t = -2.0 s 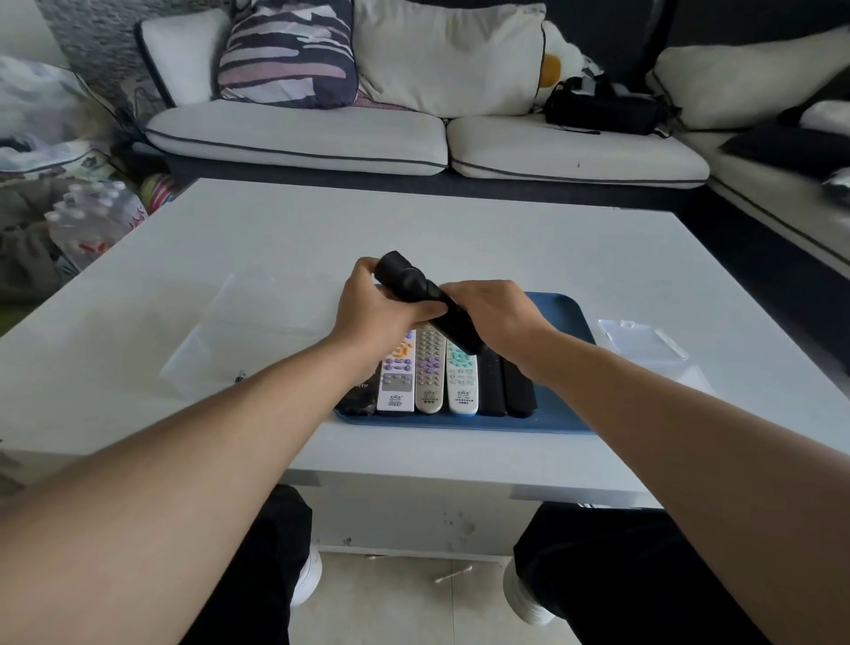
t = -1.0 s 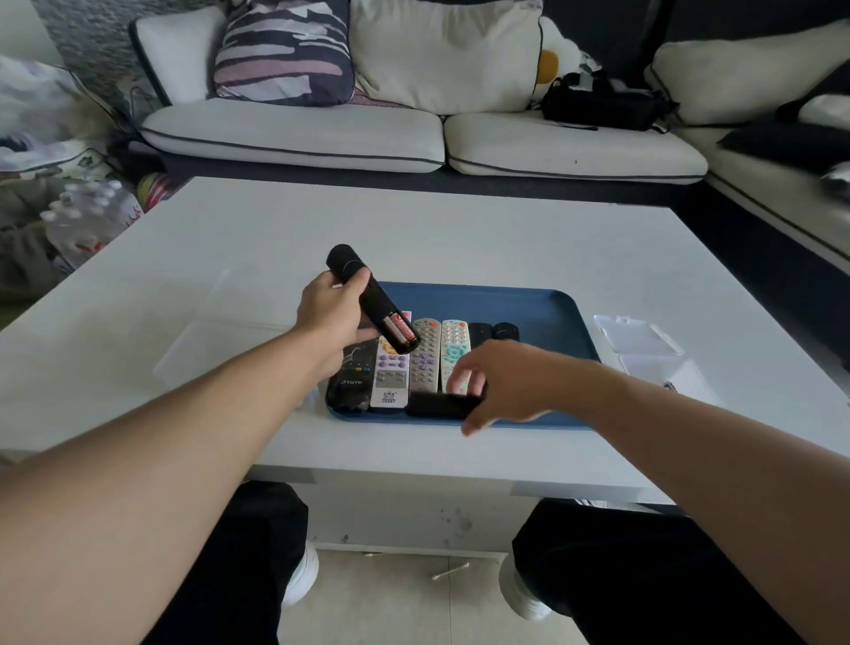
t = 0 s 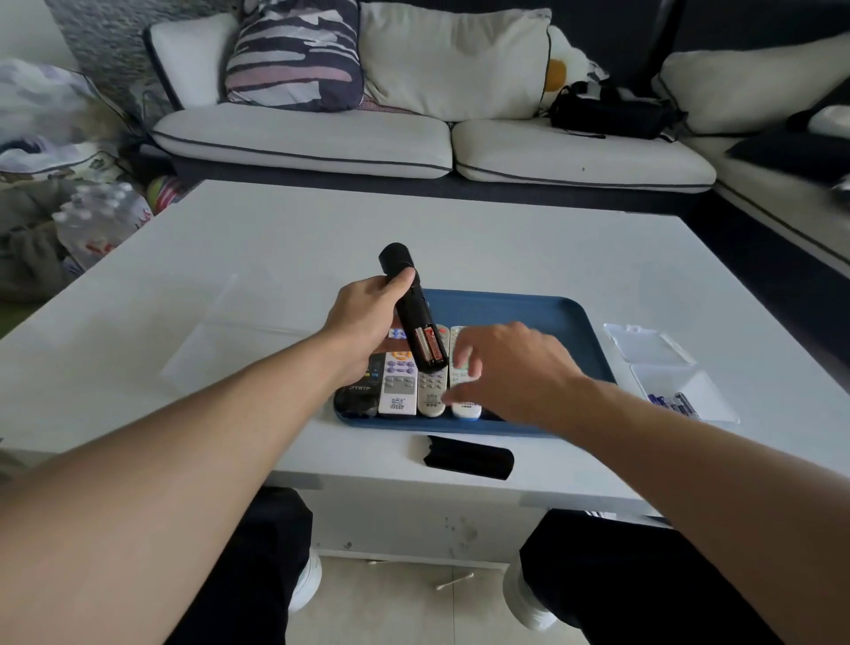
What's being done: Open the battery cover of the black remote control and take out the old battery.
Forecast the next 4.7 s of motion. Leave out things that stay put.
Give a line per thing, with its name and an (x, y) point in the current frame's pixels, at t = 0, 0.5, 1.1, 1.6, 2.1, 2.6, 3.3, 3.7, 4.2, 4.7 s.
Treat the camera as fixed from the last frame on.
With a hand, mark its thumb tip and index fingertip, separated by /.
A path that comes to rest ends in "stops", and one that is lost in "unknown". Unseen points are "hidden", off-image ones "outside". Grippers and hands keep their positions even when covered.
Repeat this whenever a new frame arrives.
black remote control: (413, 307) (419, 281) (422, 286) (423, 286) (418, 282) (430, 292) (420, 282) (433, 291) (447, 298) (454, 303)
red and copper battery: (425, 346) (417, 319) (423, 325) (429, 329) (425, 329) (432, 333) (474, 323) hidden hidden hidden
red and copper battery: (434, 343) (425, 317) (431, 324) (437, 331) (433, 329) (440, 336) (409, 320) hidden hidden hidden
left hand: (418, 263)/(420, 295) (414, 278)/(435, 290) (417, 286)/(437, 290) (417, 285)/(437, 296) (415, 283)/(435, 288) (429, 288)/(448, 300) (415, 270)/(428, 291) (416, 276)/(440, 305) (435, 297)/(456, 311) (434, 303)/(456, 315)
right hand: (441, 397)/(462, 370) (418, 327)/(412, 323) (428, 333)/(428, 328) (435, 310)/(417, 313) (440, 308)/(418, 310) (444, 298)/(435, 309) (463, 308)/(440, 287) (417, 339)/(399, 333) (414, 344)/(409, 338) (418, 348)/(410, 340)

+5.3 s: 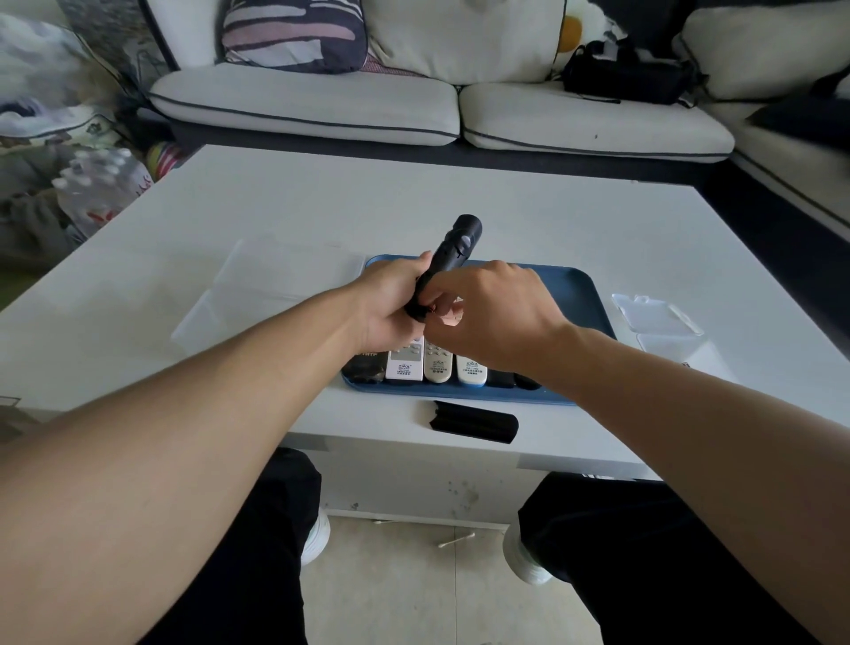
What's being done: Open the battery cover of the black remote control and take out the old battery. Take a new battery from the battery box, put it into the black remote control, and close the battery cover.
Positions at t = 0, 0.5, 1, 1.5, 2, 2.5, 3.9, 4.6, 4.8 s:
black remote control: (444, 266) (430, 306) (459, 285) (480, 282) (478, 271) (473, 268) (246, 267) (188, 272) (192, 271)
left hand: (428, 262)/(446, 282) (435, 295)/(460, 297) (446, 269)/(477, 295) (466, 266)/(498, 296) (467, 262)/(497, 282) (460, 260)/(493, 277) (237, 261)/(258, 270) (180, 274)/(195, 277) (182, 274)/(198, 276)
right hand: (435, 315)/(417, 301) (438, 311)/(430, 299) (673, 284)/(673, 278) (681, 364)/(665, 354) (681, 368)/(674, 358) (702, 364)/(707, 360) (320, 331)/(305, 338) (259, 338)/(226, 348) (261, 341)/(257, 345)

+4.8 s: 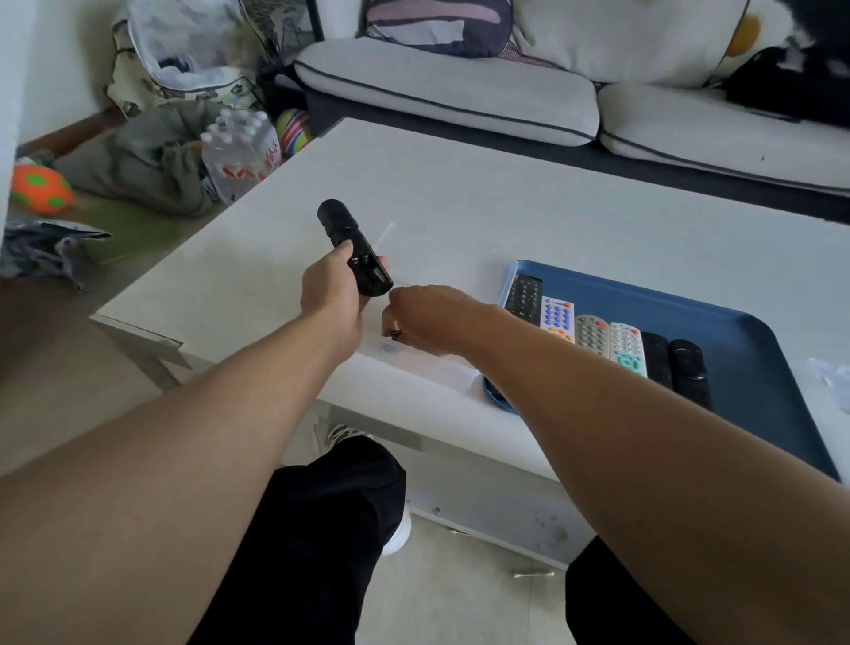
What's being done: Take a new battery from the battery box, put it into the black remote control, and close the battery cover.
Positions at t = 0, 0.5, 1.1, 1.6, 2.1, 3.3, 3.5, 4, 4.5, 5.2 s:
black remote control: (356, 249) (419, 247) (582, 276) (612, 277) (628, 294) (611, 278) (598, 271) (591, 271) (574, 260) (579, 268)
black and silver battery: hidden (497, 277) (663, 289) (633, 330) (632, 332) (603, 326) (597, 319) (606, 323) (603, 310) (604, 325)
black and silver battery: hidden (510, 272) (687, 311) (711, 311) (694, 312) (685, 304) (678, 306) (659, 303) (638, 299) (634, 321)
left hand: (347, 250)/(360, 255) (413, 248)/(431, 256) (582, 273)/(593, 289) (616, 284)/(622, 299) (625, 300)/(643, 323) (619, 299)/(629, 303) (611, 291)/(614, 291) (613, 297)/(610, 292) (608, 289)/(598, 282) (615, 302)/(604, 290)
right hand: (403, 332)/(396, 333) (502, 284)/(485, 273) (664, 289)/(655, 273) (645, 323)/(650, 321) (640, 317)/(630, 307) (690, 321)/(657, 296) (675, 314)/(671, 305) (678, 300)/(672, 281) (648, 323)/(657, 308) (622, 347)/(642, 324)

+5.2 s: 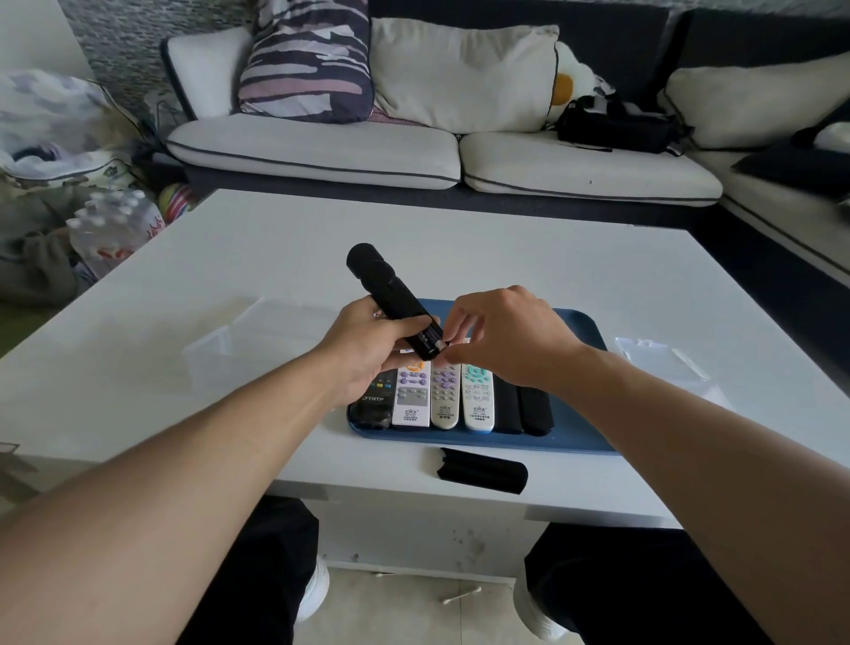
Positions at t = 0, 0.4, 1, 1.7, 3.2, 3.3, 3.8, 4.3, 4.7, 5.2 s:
black remote control: (396, 301) (394, 296) (398, 301) (401, 305) (427, 307) (427, 308) (435, 305) (423, 300) stops
black battery cover: (483, 471) (483, 471) (483, 471) (483, 471) (453, 348) (453, 349) (461, 335) (448, 326) stops
left hand: (429, 324)/(422, 315) (420, 316)/(417, 308) (421, 326)/(420, 313) (423, 333)/(422, 317) (442, 318)/(456, 320) (441, 321)/(452, 318) (450, 310)/(418, 281) (432, 302)/(393, 261) (426, 299)/(390, 268) (424, 295)/(386, 266)
right hand: (431, 361)/(447, 339) (440, 325)/(443, 324) (422, 356)/(444, 350) (429, 345)/(452, 356) (427, 331)/(450, 315) (423, 334)/(448, 314) (472, 344)/(464, 355) (469, 337)/(455, 344) (467, 333)/(453, 343) (464, 332)/(452, 343)

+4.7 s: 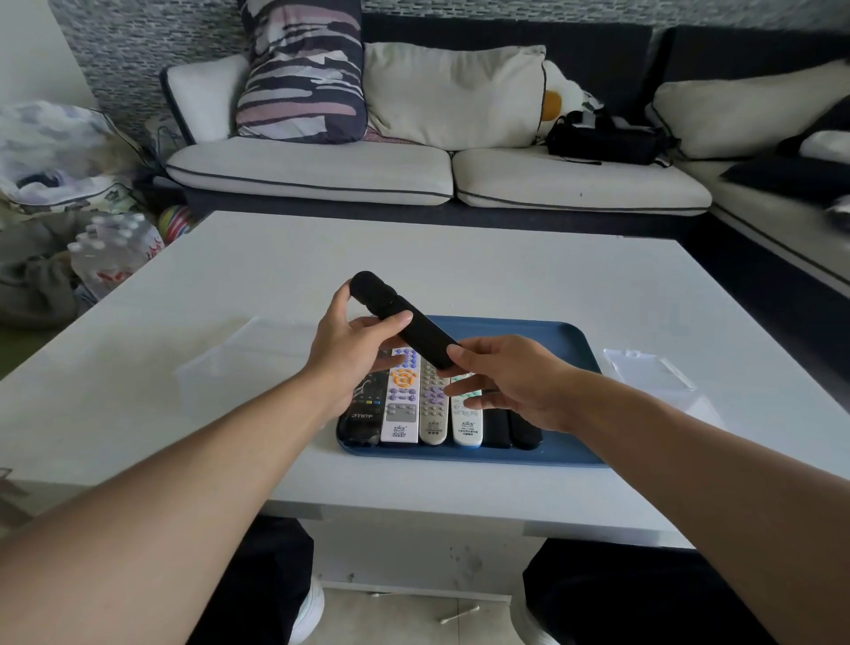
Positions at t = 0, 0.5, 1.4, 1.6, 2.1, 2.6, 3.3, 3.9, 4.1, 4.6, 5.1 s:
black remote control: (406, 319) (405, 318) (550, 358) (554, 378) (550, 398) (552, 403) (549, 393) stops
large clear plastic box with lid: (256, 368) (256, 368) (256, 368) (256, 368) (256, 368) (256, 368) (256, 368) (262, 361) (260, 371) (272, 383) (281, 380)
left hand: (410, 316)/(377, 286) (409, 312)/(372, 285) (443, 401)/(436, 363) (446, 425)/(443, 382) (442, 429)/(439, 386) (446, 414)/(443, 379) (243, 367)/(208, 336) (178, 329)/(207, 355) (169, 323)/(202, 349) (205, 375)/(181, 358) (199, 367)/(177, 353)
right hand: (450, 349)/(438, 359) (448, 347)/(437, 358) (550, 378)/(549, 378) (561, 389)/(566, 371) (552, 415)/(561, 421) (558, 390)/(557, 397) (341, 351)/(374, 373) (357, 339)/(331, 334) (327, 330)/(339, 357) (294, 379)/(316, 343) (294, 378)/(316, 346)

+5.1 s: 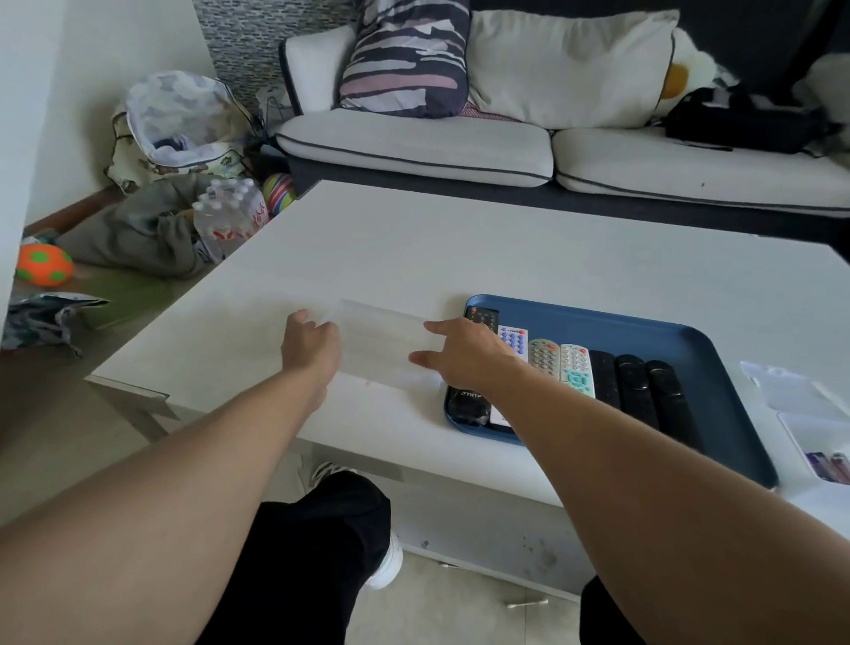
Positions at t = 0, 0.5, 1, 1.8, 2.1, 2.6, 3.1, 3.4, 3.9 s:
large clear plastic box with lid: (385, 348) (361, 344) stops
small translucent battery box with lid: (810, 436) (810, 436) (810, 436) outside outside outside outside stops
left hand: (323, 326)/(302, 311) (495, 298)/(475, 270) (777, 441)/(718, 360) (846, 491)/(821, 420) (828, 463)/(796, 401) (806, 468)/(786, 393) (651, 385)/(616, 333) (582, 388)/(548, 341) (592, 389)/(552, 343)
right hand: (411, 348)/(429, 320) (599, 333)/(582, 307) (790, 402)/(847, 389) outside outside (842, 435)/outside (844, 408)/outside (757, 412)/(775, 374) (668, 405)/(670, 416)

